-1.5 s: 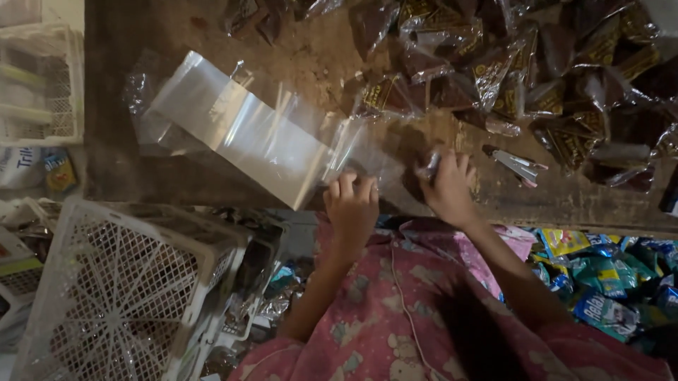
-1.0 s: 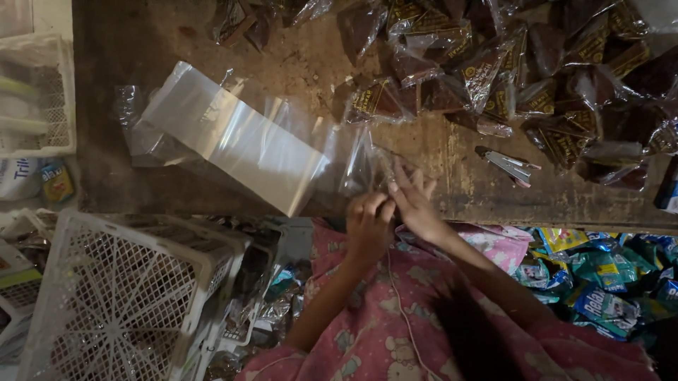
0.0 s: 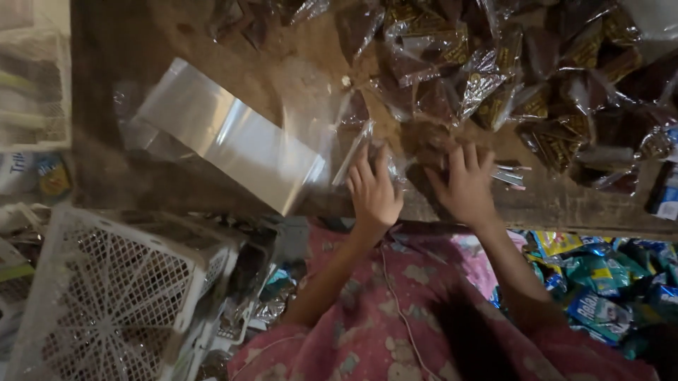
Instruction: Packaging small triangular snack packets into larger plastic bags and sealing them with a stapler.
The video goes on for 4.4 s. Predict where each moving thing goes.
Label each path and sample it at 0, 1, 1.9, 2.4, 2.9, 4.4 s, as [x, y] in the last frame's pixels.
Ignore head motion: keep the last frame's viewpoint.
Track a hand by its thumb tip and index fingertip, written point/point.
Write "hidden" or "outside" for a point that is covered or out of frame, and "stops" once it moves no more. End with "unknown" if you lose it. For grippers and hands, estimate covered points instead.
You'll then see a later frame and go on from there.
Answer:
clear plastic bag: [350, 157] [344, 143] [377, 173] [377, 173] [361, 157] [364, 139]
triangular brown snack packet: [436, 150] [390, 161] hidden hidden hidden hidden
triangular brown snack packet: [353, 108] [353, 108] [352, 100] [363, 90] hidden hidden
triangular brown snack packet: [439, 99] [439, 99] [449, 95] [437, 129] [435, 149] hidden
left hand: [398, 186]/[384, 146] [378, 174]/[378, 157] [391, 124]/[378, 93] [384, 118]/[373, 101] [430, 195]/[413, 152] [430, 165]/[409, 160]
right hand: [426, 172]/[444, 141] [390, 172]/[402, 153] [430, 101]/[446, 98] [431, 148]/[428, 123] [423, 145]/[449, 117] [433, 161]/[441, 141]

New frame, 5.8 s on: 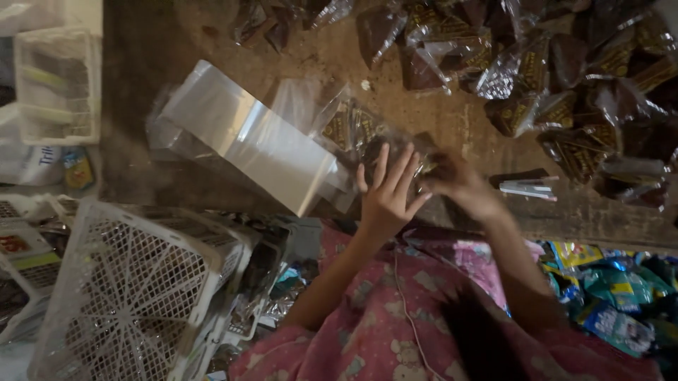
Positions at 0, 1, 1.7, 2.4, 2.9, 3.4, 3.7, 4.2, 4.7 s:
clear plastic bag: [362, 140] [353, 129] [359, 140] [370, 148] [439, 162] [493, 181] [498, 187] [458, 203] [440, 205]
triangular brown snack packet: [426, 70] [409, 63] [408, 197] hidden hidden hidden hidden hidden hidden
left hand: [433, 194]/[417, 155] [406, 177]/[404, 148] [394, 191]/[394, 192] [439, 224]/[441, 219] [435, 186]/[438, 130] [469, 206]/[472, 162] [469, 199]/[471, 179] [433, 209]/[428, 195] [452, 199]/[430, 195]
right hand: [422, 185]/[427, 151] [389, 90]/[404, 45] [407, 207]/[403, 177] [423, 204]/[424, 178] [449, 181]/[444, 191] [574, 183]/[576, 165] [574, 207]/[569, 180] [494, 180]/[490, 188] [457, 189]/[476, 155]

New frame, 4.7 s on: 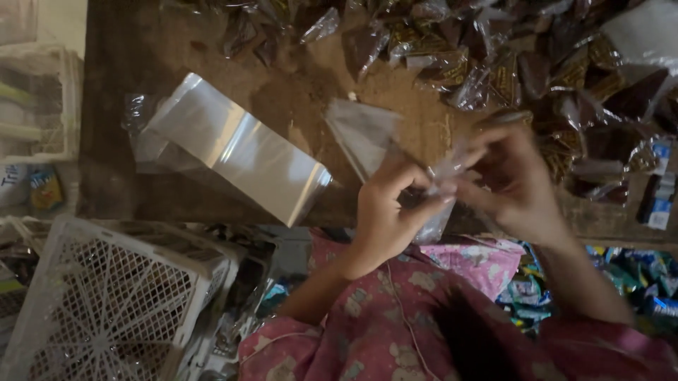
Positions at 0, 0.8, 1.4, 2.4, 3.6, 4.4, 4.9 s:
small stapler: [514, 185] [514, 185] [509, 189] [494, 210] [500, 182] [533, 202] [533, 202]
clear plastic bag: [440, 199] [447, 226] [457, 223] [446, 214] hidden hidden hidden
clear plastic bag: [363, 135] [363, 135] [363, 135] [363, 135] [363, 135] [352, 165] [373, 165]
clear plastic bag: hidden hidden hidden hidden hidden [312, 114] [325, 124]
left hand: [450, 193]/[429, 191] [447, 201]/[435, 203] [458, 211]/[451, 202] [457, 202]/[445, 207] [374, 234]/[371, 221] [320, 160]/[317, 154] [337, 148]/[327, 142]
right hand: [453, 184]/[470, 152] [449, 204]/[448, 209] [499, 189]/[496, 180] [558, 229]/[484, 200] [486, 174]/[521, 173] [393, 164]/[402, 137] [403, 164]/[405, 152]

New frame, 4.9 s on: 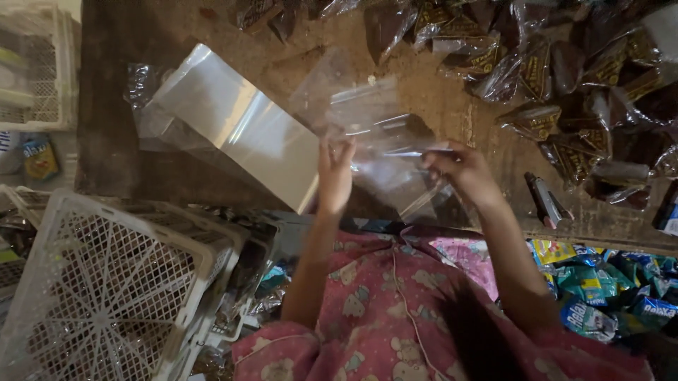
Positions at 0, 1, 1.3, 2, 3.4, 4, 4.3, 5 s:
clear plastic bag: [390, 159] [419, 156] [406, 150] [391, 161] [410, 156] [410, 174] [425, 178] [410, 157]
bunch of triangular snack packets: [577, 153] [635, 153] [517, 113] [509, 111] hidden hidden hidden hidden
triangular brown snack packet: [532, 121] [532, 121] [532, 121] [480, 162] [432, 195] hidden hidden hidden
triangular brown snack packet: hidden hidden hidden [463, 86] [463, 86] [463, 86] [465, 87] [424, 170]
triangular brown snack packet: hidden hidden hidden hidden [527, 141] [527, 141] [541, 150] [493, 178]
left hand: [355, 139]/[343, 132] [432, 190]/[424, 192] [434, 186]/[422, 185] [449, 176]/[456, 169] [420, 199]/[423, 195] [452, 221]/[433, 212] [466, 122]/[472, 102] [466, 207]/[441, 156]
right hand: [424, 160]/[427, 148] [595, 134]/[661, 124] [489, 102]/[546, 83] [470, 174]/[509, 146] [431, 214]/[435, 210] [471, 188]/[472, 179] [532, 137]/[550, 137] [469, 189]/[488, 162]

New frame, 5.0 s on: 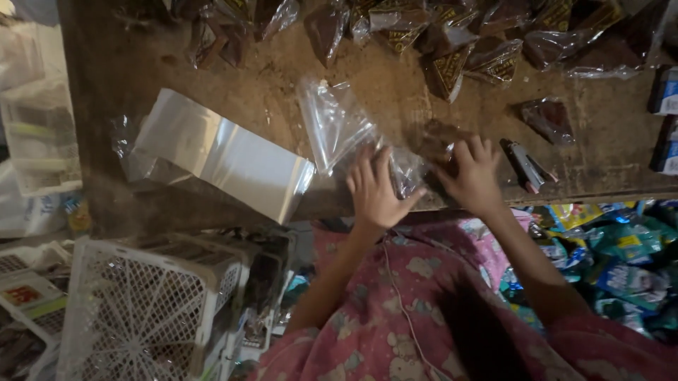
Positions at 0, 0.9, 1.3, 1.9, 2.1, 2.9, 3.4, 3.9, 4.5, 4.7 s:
clear plastic bag: [366, 148] [364, 135] [354, 140] [350, 135] [345, 128] [353, 143] [370, 168] [359, 159] [341, 137] [338, 134]
triangular brown snack packet: [450, 153] [400, 157] hidden hidden hidden hidden hidden hidden hidden hidden
triangular brown snack packet: [447, 72] [447, 72] [451, 57] [408, 87] [433, 131] [390, 156] hidden hidden hidden hidden
triangular brown snack packet: [495, 60] [495, 60] [495, 60] [495, 60] [495, 60] [495, 60] [483, 79] [429, 136] [392, 156] [375, 148]
triangular brown snack packet: [328, 32] [328, 32] [328, 32] [328, 32] [328, 32] [328, 32] [325, 39] [355, 159] hidden hidden
left hand: [423, 187]/[388, 142] [383, 171]/[386, 151] [376, 165]/[371, 135] [378, 158]/[360, 118] [378, 166]/[365, 149] [406, 188]/[406, 185] [335, 54]/[332, 40] [393, 181]/[374, 145] [400, 185]/[381, 151] [371, 164]/[366, 152]
right hand: [433, 168]/[445, 138] [400, 168]/[399, 150] [431, 75]/[466, 56] [395, 117]/[400, 78] [417, 150]/[435, 104] [394, 174]/[389, 164] [461, 82]/[486, 60] [405, 144]/[424, 103] [380, 165]/[384, 146] [384, 155]/[377, 132]

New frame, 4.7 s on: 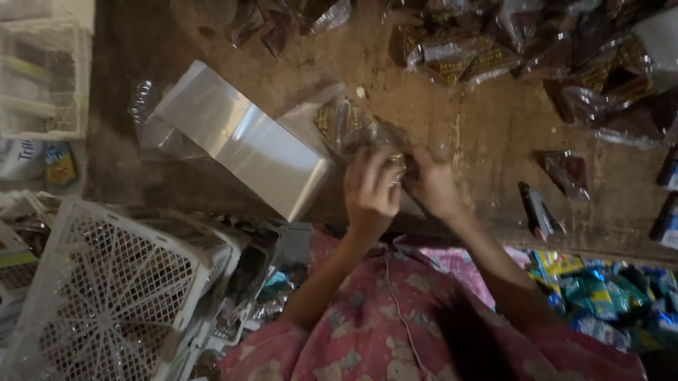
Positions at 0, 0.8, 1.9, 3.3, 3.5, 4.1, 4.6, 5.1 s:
clear plastic bag: [362, 143] [356, 119] [359, 143] [464, 193] [496, 196] [483, 219] [452, 226] [471, 235]
triangular brown snack packet: [450, 61] [456, 58] [476, 154] hidden hidden hidden hidden hidden
left hand: [398, 181]/[398, 169] [389, 168]/[405, 145] [403, 196]/[396, 166] [449, 220]/[460, 167] [457, 230]/[462, 177] [444, 224]/[434, 222] [456, 232]/[442, 230] [479, 245]/[464, 208]
right hand: [408, 173]/[406, 150] [449, 80]/[464, 66] [450, 168]/[493, 134] [541, 199]/[525, 195] [519, 233]/[565, 151] [530, 216]/[543, 214] [478, 247]/[504, 187] [477, 245]/[482, 221]

